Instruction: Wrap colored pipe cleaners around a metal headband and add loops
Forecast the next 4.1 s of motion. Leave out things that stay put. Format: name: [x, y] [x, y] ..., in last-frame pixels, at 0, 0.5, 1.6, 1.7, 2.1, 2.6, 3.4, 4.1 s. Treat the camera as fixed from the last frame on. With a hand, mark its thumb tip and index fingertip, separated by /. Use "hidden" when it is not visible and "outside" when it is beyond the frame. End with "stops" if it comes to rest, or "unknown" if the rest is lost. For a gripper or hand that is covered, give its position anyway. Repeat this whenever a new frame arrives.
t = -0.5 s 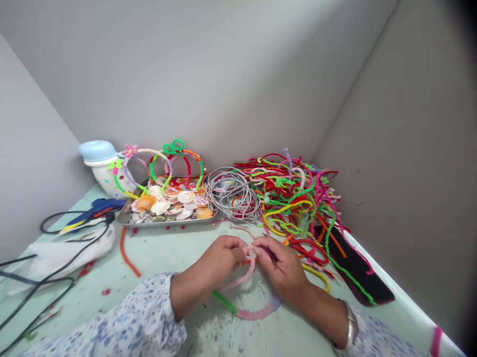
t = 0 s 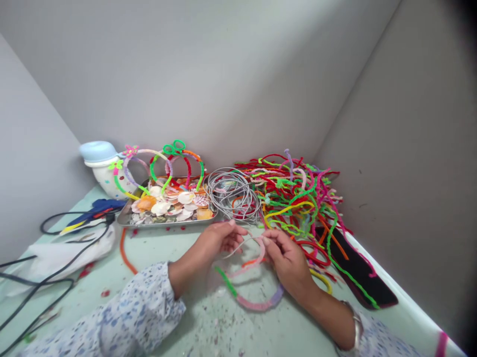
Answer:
metal headband partly wrapped in green, pink and purple: [275, 298] [281, 297] [291, 297] [288, 302] [282, 314] [285, 300] [275, 325] [276, 332]
light pink pipe cleaner: [244, 269] [235, 274] [233, 228] [233, 242] [238, 270] [226, 235] [218, 309] [212, 290]
left hand: [240, 224]/[247, 236] [252, 259]/[259, 263] [238, 233]/[230, 210] [246, 243]/[238, 218] [256, 261]/[248, 230] [231, 230]/[222, 210] [251, 259]/[250, 258] [252, 261]/[246, 267]
right hand: [265, 239]/[261, 241] [267, 233]/[264, 236] [269, 233]/[265, 237] [266, 236]/[263, 239] [261, 244]/[257, 248] [270, 234]/[266, 238] [257, 255]/[253, 258] [258, 262]/[252, 261]

